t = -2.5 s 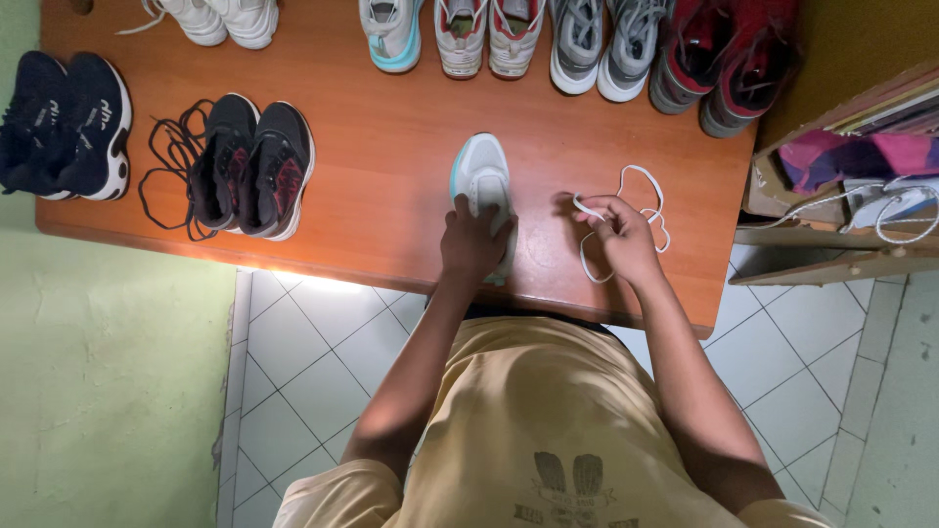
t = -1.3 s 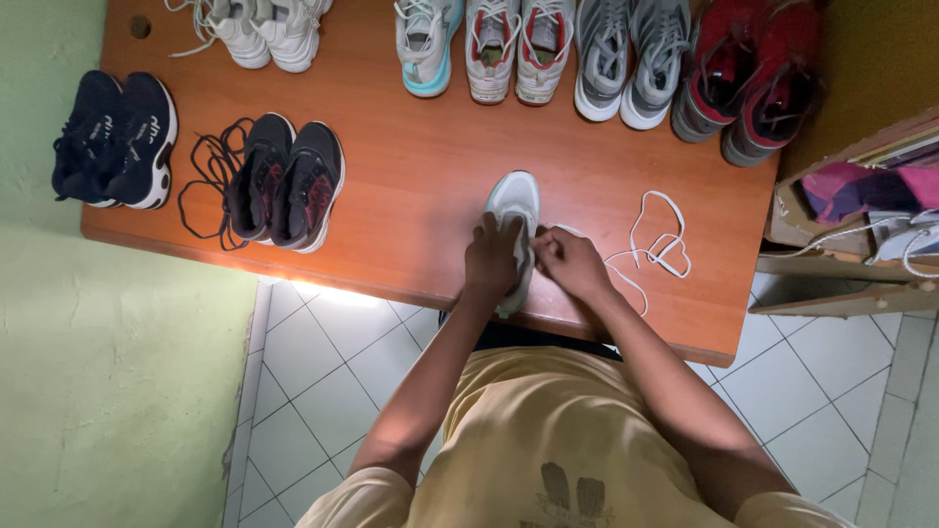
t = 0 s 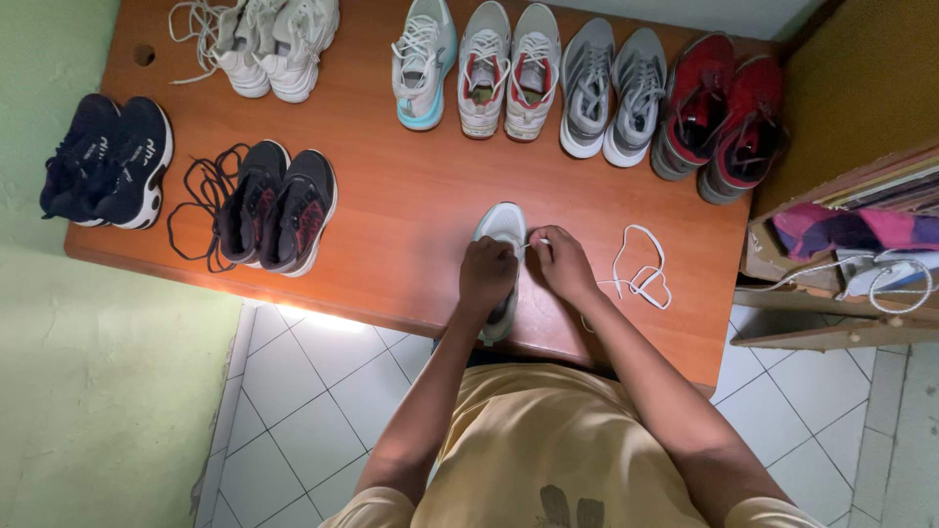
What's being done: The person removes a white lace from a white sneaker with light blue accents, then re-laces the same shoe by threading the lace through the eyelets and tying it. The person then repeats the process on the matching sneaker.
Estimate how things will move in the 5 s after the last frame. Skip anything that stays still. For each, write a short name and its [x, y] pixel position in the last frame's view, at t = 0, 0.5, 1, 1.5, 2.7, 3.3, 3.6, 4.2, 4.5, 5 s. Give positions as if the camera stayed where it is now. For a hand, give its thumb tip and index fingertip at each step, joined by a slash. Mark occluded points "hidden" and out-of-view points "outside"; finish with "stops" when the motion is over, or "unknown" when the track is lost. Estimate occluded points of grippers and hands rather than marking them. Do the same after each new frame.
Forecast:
white sneaker with light blue accents: [499, 270] [500, 271] [500, 268] [501, 268] [534, 298] [532, 301] [531, 301] [531, 298] [544, 294] [542, 302]
left hand: [512, 254]/[511, 251] [511, 258]/[510, 248] [512, 255]/[511, 248] [513, 256]/[511, 250] [534, 273]/[532, 271] [544, 283]/[530, 281] [536, 276]/[532, 277] [539, 276]/[534, 277] [522, 278]/[522, 279] [528, 273]/[524, 274]
right hand: [537, 242]/[537, 240] [531, 240]/[533, 236] [527, 246]/[527, 243] [522, 241]/[532, 230] [546, 291]/[553, 285] [552, 287]/[559, 280] [544, 290]/[553, 285] [551, 282]/[554, 282] [571, 279]/[576, 282] [544, 276]/[541, 270]

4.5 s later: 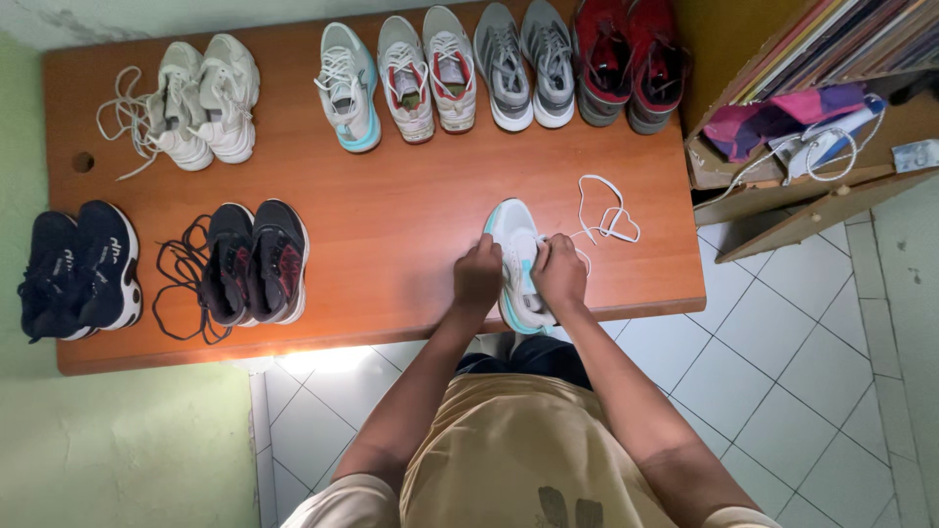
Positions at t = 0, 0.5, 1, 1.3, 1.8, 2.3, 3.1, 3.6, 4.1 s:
right hand: [540, 245]/[545, 246] [513, 248]/[508, 244] [505, 254]/[505, 248] [510, 263]/[503, 256] [510, 263]/[512, 259] [511, 263]/[510, 259] [511, 265]/[508, 259] [508, 265]/[508, 258] [505, 260]/[507, 257]

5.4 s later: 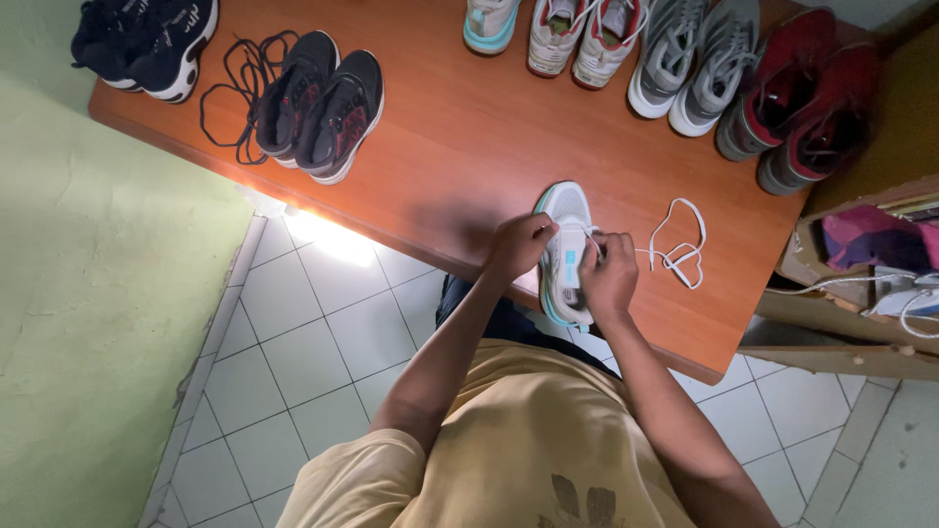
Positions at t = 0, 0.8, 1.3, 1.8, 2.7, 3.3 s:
white sneaker with light blue accents: [565, 254] [599, 255] [642, 260] [618, 245] [595, 234] [572, 243]
white shoelace: [660, 251] [674, 255] [680, 249] [681, 236] [669, 227] [664, 234]
left hand: [557, 228]/[546, 237] [599, 237]/[582, 238] [548, 218]/[549, 216] [602, 232]/[590, 217] [563, 205]/[554, 181] [565, 209]/[551, 233]
right hand: [591, 244]/[596, 242] [627, 253]/[635, 258] [680, 261]/[687, 268] [651, 246]/[660, 254] [630, 227]/[640, 231] [595, 232]/[608, 218]

